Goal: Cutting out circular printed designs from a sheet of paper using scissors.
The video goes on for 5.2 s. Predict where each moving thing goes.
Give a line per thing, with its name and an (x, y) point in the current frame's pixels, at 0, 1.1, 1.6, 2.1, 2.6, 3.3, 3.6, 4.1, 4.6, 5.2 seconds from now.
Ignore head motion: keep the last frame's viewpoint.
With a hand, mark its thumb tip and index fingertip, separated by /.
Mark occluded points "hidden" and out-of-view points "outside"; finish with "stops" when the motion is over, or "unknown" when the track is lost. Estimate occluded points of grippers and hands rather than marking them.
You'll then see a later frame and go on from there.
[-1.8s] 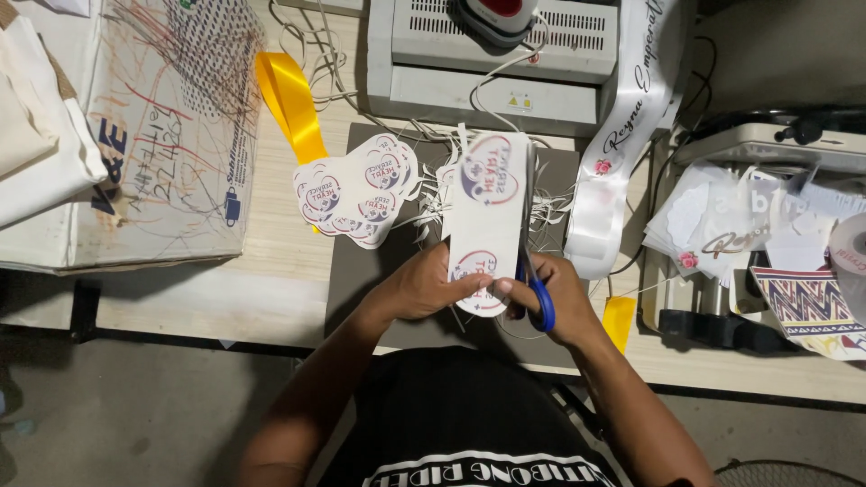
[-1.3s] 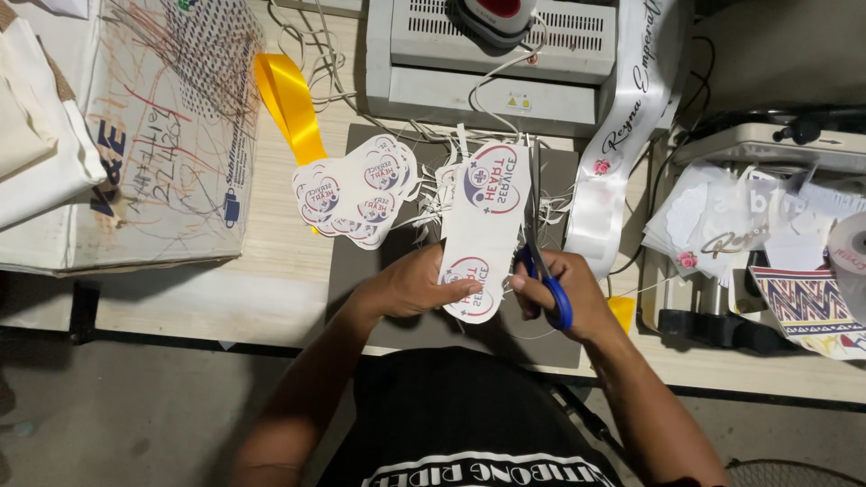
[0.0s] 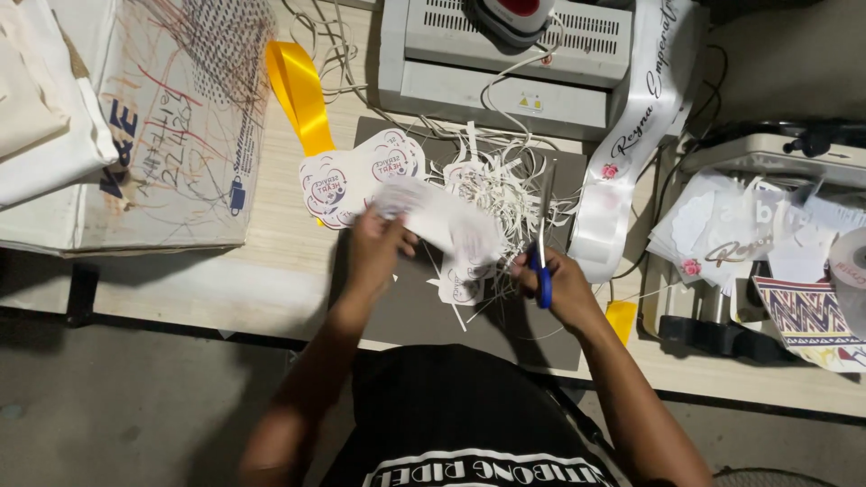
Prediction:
blue-handled scissors: (543, 246) (540, 243) (538, 243) (550, 260) (593, 241) (571, 225) (533, 263) (495, 273) (504, 273) (524, 282)
paper strip with two heart logos: (436, 222) (353, 173) stops
paper strip with two heart logos: (460, 277) (460, 277) (493, 233) (524, 256) (587, 211) (525, 251) (465, 236) (435, 218) (441, 212) hidden
left hand: (406, 216)/(406, 205) (465, 272)/(470, 250) (466, 229)/(467, 219) (460, 260)/(469, 251) (469, 266)/(471, 243) (514, 292)/(519, 273) (474, 241)/(478, 228) (471, 224)/(473, 214) (472, 224)/(478, 213) (469, 232)/(474, 217)
right hand: (513, 275)/(515, 268) (523, 269)/(540, 263) (525, 270)/(542, 267) (557, 252)/(519, 258) (564, 241)/(582, 244) (532, 256)/(537, 245) (509, 282)/(509, 269) (469, 312)/(467, 301) (488, 311)/(491, 313) (514, 319)/(524, 321)

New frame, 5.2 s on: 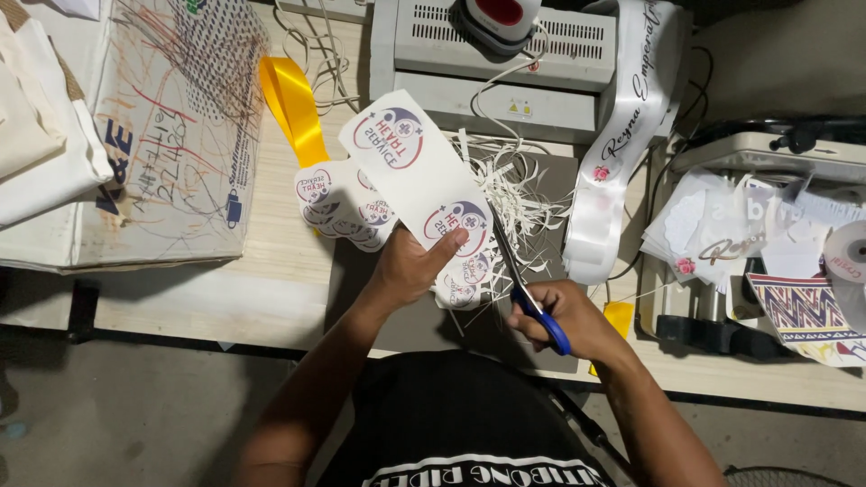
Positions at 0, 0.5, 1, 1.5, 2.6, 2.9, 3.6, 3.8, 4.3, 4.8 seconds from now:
paper strip with two heart logos: (419, 177) (435, 185) (444, 187) (448, 193) (481, 210) (469, 200) (473, 204) (473, 204) (490, 227) (493, 230)
left hand: (463, 235)/(468, 220) (465, 246)/(469, 227) (469, 251)/(474, 230) (464, 249)/(465, 206) (472, 259)/(486, 201) (469, 251)/(476, 191) (472, 257)/(478, 196) (471, 256)/(479, 195) (477, 276)/(493, 218) (483, 281)/(498, 224)
right hand: (511, 321)/(520, 323) (492, 332)/(496, 321) (495, 323)/(497, 321) (490, 316)/(501, 326) (496, 306)/(501, 306) (493, 321)/(496, 313) (490, 307)/(499, 312) (489, 305)/(501, 314) (501, 303)/(498, 291) (499, 299)/(495, 293)

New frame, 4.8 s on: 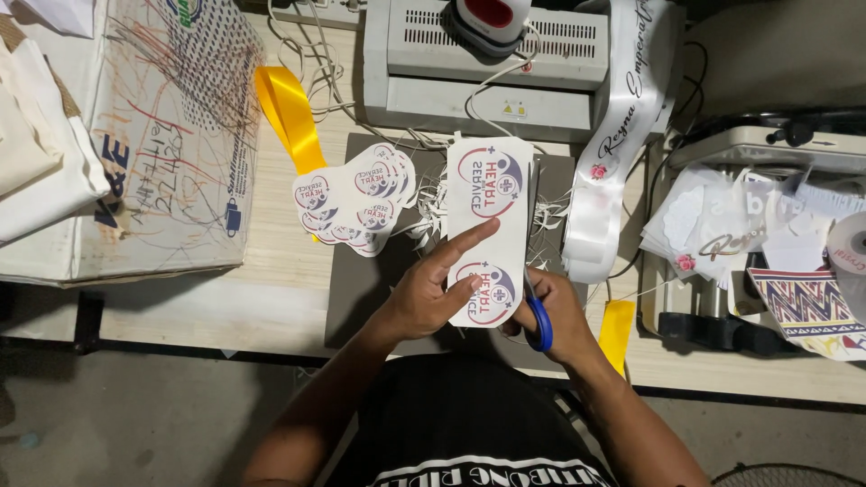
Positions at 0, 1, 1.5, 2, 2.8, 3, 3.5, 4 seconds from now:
blue-handled scissors: (528, 272) (550, 265) (570, 266) (570, 234) (491, 286) (491, 282) (503, 284) (514, 290)
paper strip with two heart logos: (487, 231) (475, 244) (456, 247) (465, 293) (403, 201) (411, 206) (404, 188) (410, 182)
left hand: (478, 282)/(492, 225) (451, 286)/(486, 241) (423, 284)/(469, 245) (428, 285)/(448, 298) (461, 228)/(462, 213) (468, 235)/(471, 228) (459, 235)/(462, 218) (456, 240)/(458, 216)
right hand: (496, 299)/(493, 293) (534, 296)/(540, 301) (564, 304)/(584, 307) (532, 271)/(541, 264) (470, 324)/(472, 318) (468, 318)/(471, 313) (494, 324)/(497, 325) (508, 330)/(516, 333)

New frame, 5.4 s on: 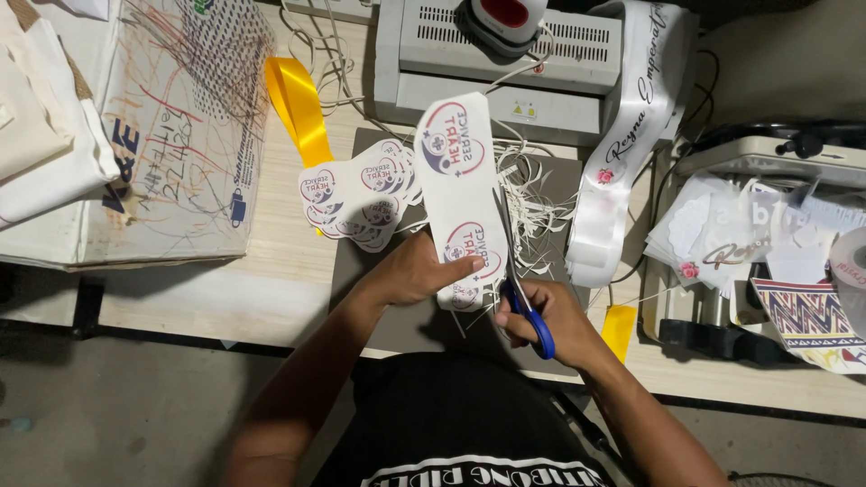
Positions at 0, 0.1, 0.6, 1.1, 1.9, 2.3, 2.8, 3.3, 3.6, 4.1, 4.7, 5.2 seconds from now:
blue-handled scissors: (514, 281) (516, 280) (528, 276) (523, 273) (527, 269) (531, 259) (534, 261) (549, 262) (552, 260) (569, 267) (519, 290) (535, 293)
paper strip with two heart logos: (463, 193) (466, 197) (477, 203) (478, 213) (486, 222) (492, 229) (492, 230) (482, 238) (479, 245) (476, 249) (474, 253) (443, 279)
left hand: (479, 263)/(479, 246) (481, 267)/(482, 244) (488, 276)/(490, 251) (484, 286)/(488, 262) (486, 292)/(490, 271) (492, 303)/(499, 277) (488, 304)/(496, 284) (466, 309)/(478, 284) (460, 311)/(467, 297) (459, 321)/(469, 298) (465, 233)/(469, 223) (460, 249)/(443, 266)
right hand: (497, 316)/(505, 317) (497, 315)/(504, 314) (505, 303)/(517, 311) (495, 304)/(496, 296) (496, 298)/(497, 297) (503, 289)/(503, 280) (505, 285)/(505, 288) (528, 297)/(543, 300) (533, 294)/(549, 299) (550, 315)/(551, 300) (491, 325)/(494, 308) (520, 331)/(523, 316)

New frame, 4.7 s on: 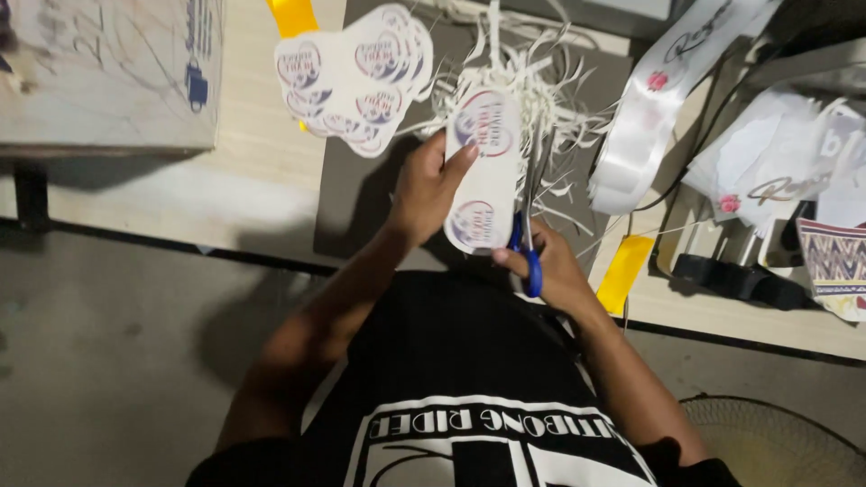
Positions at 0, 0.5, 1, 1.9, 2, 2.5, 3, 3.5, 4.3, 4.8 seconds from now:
blue-handled scissors: (528, 216) (545, 220) (544, 223) (562, 226) (568, 209) (539, 210) (550, 184) (542, 180) stops
paper strip with two heart logos: (479, 172) (439, 200) (438, 208) (436, 211) (442, 211) (470, 174) (335, 100) stops
paper strip with two heart logos: hidden hidden hidden hidden hidden (463, 174) (463, 174) (463, 174) (475, 164) (471, 150)
left hand: (469, 147)/(474, 134) (463, 166)/(442, 187) (467, 178)/(437, 197) (469, 184)/(440, 199) (469, 187)/(426, 197) (443, 166)/(439, 153) (322, 135)/(314, 119) (423, 204)/(426, 187) (464, 187)/(459, 185) (468, 176)/(467, 175)
right hand: (495, 255)/(497, 237) (526, 262)/(529, 246) (529, 271)/(535, 259) (561, 266)/(569, 259) (555, 256)/(564, 250) (503, 227)/(507, 223) (522, 202)/(529, 200) (519, 201)/(535, 196) stops

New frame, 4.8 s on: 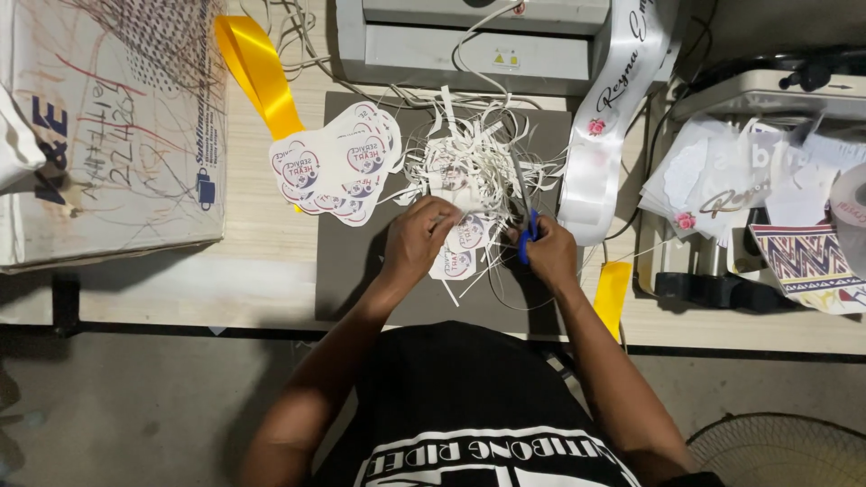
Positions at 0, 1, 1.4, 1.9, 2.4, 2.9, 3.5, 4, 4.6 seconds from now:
blue-handled scissors: (526, 211) (520, 208) (514, 210) (517, 208) (517, 210) (563, 216) (548, 207) (545, 219) (500, 251)
paper strip with two heart logos: (457, 193) (488, 205) (482, 204) (484, 203) (485, 203) (503, 223) (455, 204) (458, 192) (421, 153)
left hand: (456, 218)/(455, 217) (509, 283)/(514, 272) (482, 252)/(487, 240) (399, 253)/(405, 245) (502, 250)/(510, 236) (465, 211)/(470, 214) (466, 220)/(432, 168) (469, 219)/(458, 173) (470, 211)/(460, 165)
right hand: (512, 232)/(527, 231) (502, 228)/(509, 231) (498, 229)/(509, 234) (500, 227)/(511, 235) (498, 227)/(512, 234) (529, 234)/(530, 231) (517, 238)/(523, 226) (504, 238)/(508, 228) (478, 285)/(477, 274)

